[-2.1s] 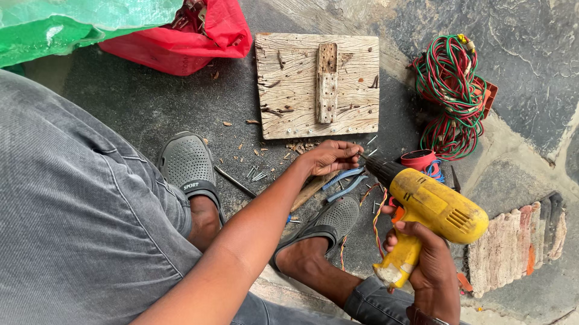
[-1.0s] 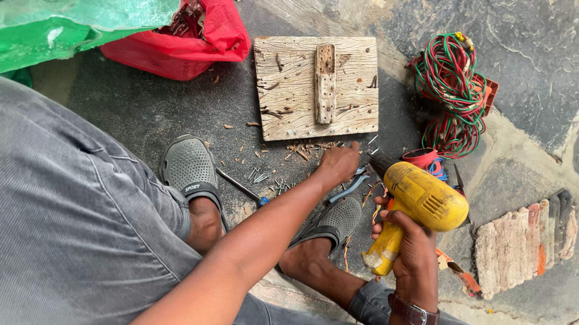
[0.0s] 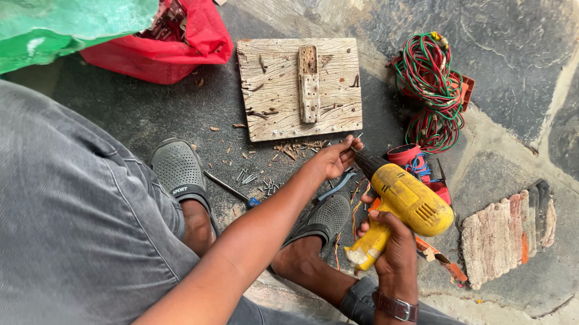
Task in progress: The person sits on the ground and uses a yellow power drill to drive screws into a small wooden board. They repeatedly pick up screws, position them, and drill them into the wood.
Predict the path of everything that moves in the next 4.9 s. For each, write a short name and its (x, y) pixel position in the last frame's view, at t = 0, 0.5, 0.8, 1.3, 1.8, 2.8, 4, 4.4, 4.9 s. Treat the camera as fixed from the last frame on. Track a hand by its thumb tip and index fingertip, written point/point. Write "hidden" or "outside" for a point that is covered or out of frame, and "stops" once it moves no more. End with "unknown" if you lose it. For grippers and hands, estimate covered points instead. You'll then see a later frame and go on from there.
yellow power drill: (403, 202) (382, 181) (387, 182) (384, 184) (383, 180) (398, 128) (397, 253) (413, 255) (404, 248)
left hand: (350, 138)/(354, 141) (352, 131)/(360, 131) (342, 134)/(350, 133) (342, 135)/(352, 134) (343, 137)/(353, 135) (424, 126)/(412, 109) (311, 107)/(297, 64) (289, 154)/(294, 155) (272, 166)/(271, 168)
right hand: (376, 213)/(372, 198) (357, 191)/(358, 180) (361, 195)/(362, 182) (359, 192)/(357, 181) (358, 190)/(357, 178) (371, 142)/(373, 148) (374, 278)/(369, 259) (386, 276)/(383, 258) (378, 272)/(376, 253)

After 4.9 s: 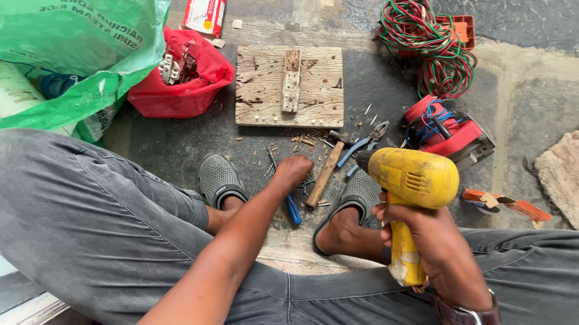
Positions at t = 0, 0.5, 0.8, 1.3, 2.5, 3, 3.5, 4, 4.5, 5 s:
yellow power drill: (409, 184) (405, 185) (401, 186) (402, 184) (382, 156) (379, 151) (376, 122) (381, 115) (371, 106) (383, 101)
small metal screw: hidden hidden hidden (344, 151) hidden hidden (335, 124) hidden hidden hidden
left hand: (303, 166)/(305, 168) (301, 166)/(302, 168) (302, 168)/(303, 169) (335, 138)/(337, 141) (357, 136)/(365, 130) (356, 137)/(363, 132) (389, 80)/(383, 71) (394, 77)/(385, 76) (387, 79)/(376, 77) (325, 159)/(326, 157)
right hand: (385, 214)/(385, 200) (382, 212)/(382, 199) (379, 212)/(379, 200) (378, 210)/(374, 192) (363, 175)/(360, 166) (362, 169)/(359, 160) (378, 128)/(375, 134) (368, 122)/(374, 133) (360, 127)/(364, 134) (375, 124)/(373, 129)

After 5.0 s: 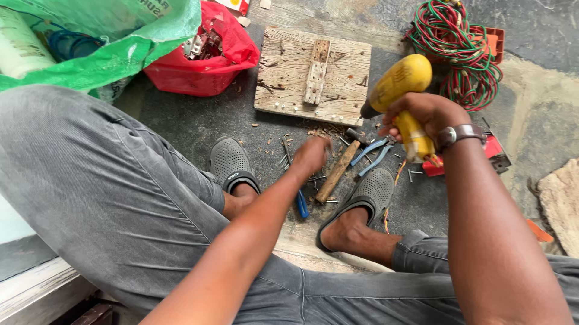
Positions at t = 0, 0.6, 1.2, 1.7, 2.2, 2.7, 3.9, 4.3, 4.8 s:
yellow power drill: (400, 95) (401, 99) (393, 110) (381, 125) (376, 129) (366, 125) (349, 113) (351, 113) (348, 77)
left hand: (329, 149)/(330, 148) (317, 162)/(318, 164) (327, 155)/(322, 163) (326, 107)/(327, 104) (322, 94)/(329, 93) (320, 95)/(328, 93) (319, 99)/(325, 98) (319, 98)/(325, 98) (343, 15)/(343, 3)
right hand: (388, 117)/(385, 122) (389, 124)/(385, 130) (383, 132)/(380, 134) (362, 149)/(359, 136) (353, 152)/(348, 141) (345, 148)/(341, 136) (330, 136)/(330, 126) (333, 134)/(331, 125) (337, 103)/(335, 99)

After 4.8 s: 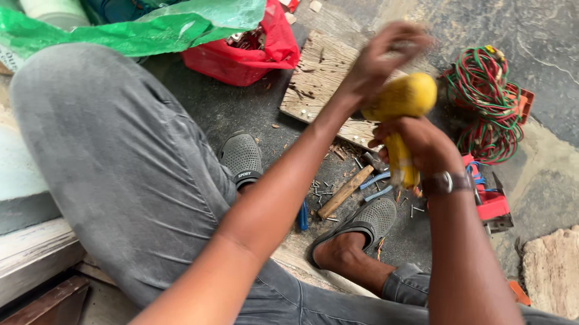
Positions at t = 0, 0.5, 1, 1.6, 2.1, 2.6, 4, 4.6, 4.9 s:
yellow power drill: (399, 108) (400, 106) (398, 106) (401, 106) (395, 115) (400, 150) (421, 169) (421, 168) (402, 162)
left hand: (422, 51)/(418, 37) (446, 64)/(420, 82) (439, 64)/(419, 84) (333, 173)/(336, 172) (344, 164)/(343, 160) (331, 124)/(331, 120) (333, 124)/(338, 114) (333, 125)/(337, 119) (332, 119)/(335, 119)
right hand: (382, 131)/(377, 125) (375, 127)/(378, 132) (376, 128)/(374, 131) (384, 131)/(379, 134) (379, 139)/(378, 141) (377, 164)/(369, 155) (399, 186)/(386, 171) (404, 187)/(388, 176) (381, 180)/(372, 167)

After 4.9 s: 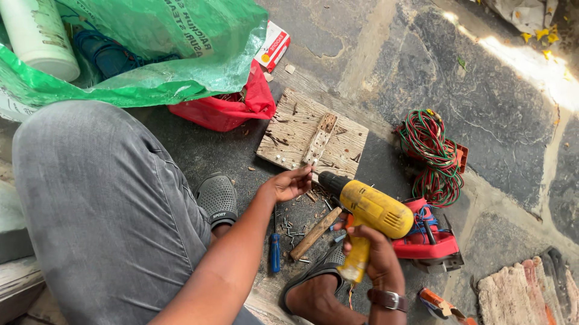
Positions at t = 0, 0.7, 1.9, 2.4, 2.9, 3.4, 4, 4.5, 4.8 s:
yellow power drill: (371, 212) (350, 198) (355, 157) (373, 191) (387, 270) (396, 262) (413, 269) (396, 237) (383, 206)
left hand: (307, 168)/(310, 168) (311, 161)/(314, 163) (374, 121)/(369, 135) (313, 148)/(314, 157) (310, 222)/(309, 223) (332, 190)/(335, 188) (346, 181)/(356, 182) (329, 178)/(339, 178) (316, 169)/(324, 169)
right hand: (352, 230)/(344, 216) (332, 212)/(328, 202) (335, 172)/(335, 178) (359, 217)/(356, 203) (367, 286)/(364, 273) (369, 279)/(371, 255) (382, 284)/(382, 258) (370, 255)/(368, 235) (365, 221)/(363, 203)

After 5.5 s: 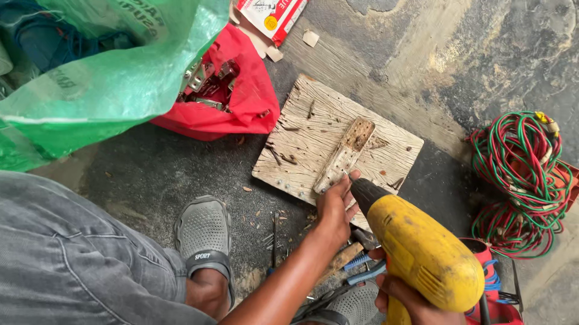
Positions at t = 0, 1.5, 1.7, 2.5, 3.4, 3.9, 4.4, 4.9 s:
yellow power drill: (419, 253) (374, 219) (385, 236) (411, 225) (464, 271) (501, 283) (472, 290) (470, 299)
small metal screw: (348, 176) hidden hidden (331, 188) hidden hidden hidden hidden
left hand: (345, 181)/(355, 176) (382, 178)/(387, 202) (410, 209)/(414, 220) (476, 270)/(445, 269) (334, 221)/(332, 223) (303, 246)/(304, 246) (337, 205)/(340, 204) (314, 225)/(313, 227)
right hand: (386, 288)/(392, 246) (381, 248)/(429, 204) (359, 259)/(367, 231) (476, 229)/(459, 218) (421, 303)/(426, 258) (452, 309)/(461, 262) (428, 323)/(434, 271) outside/(433, 280)

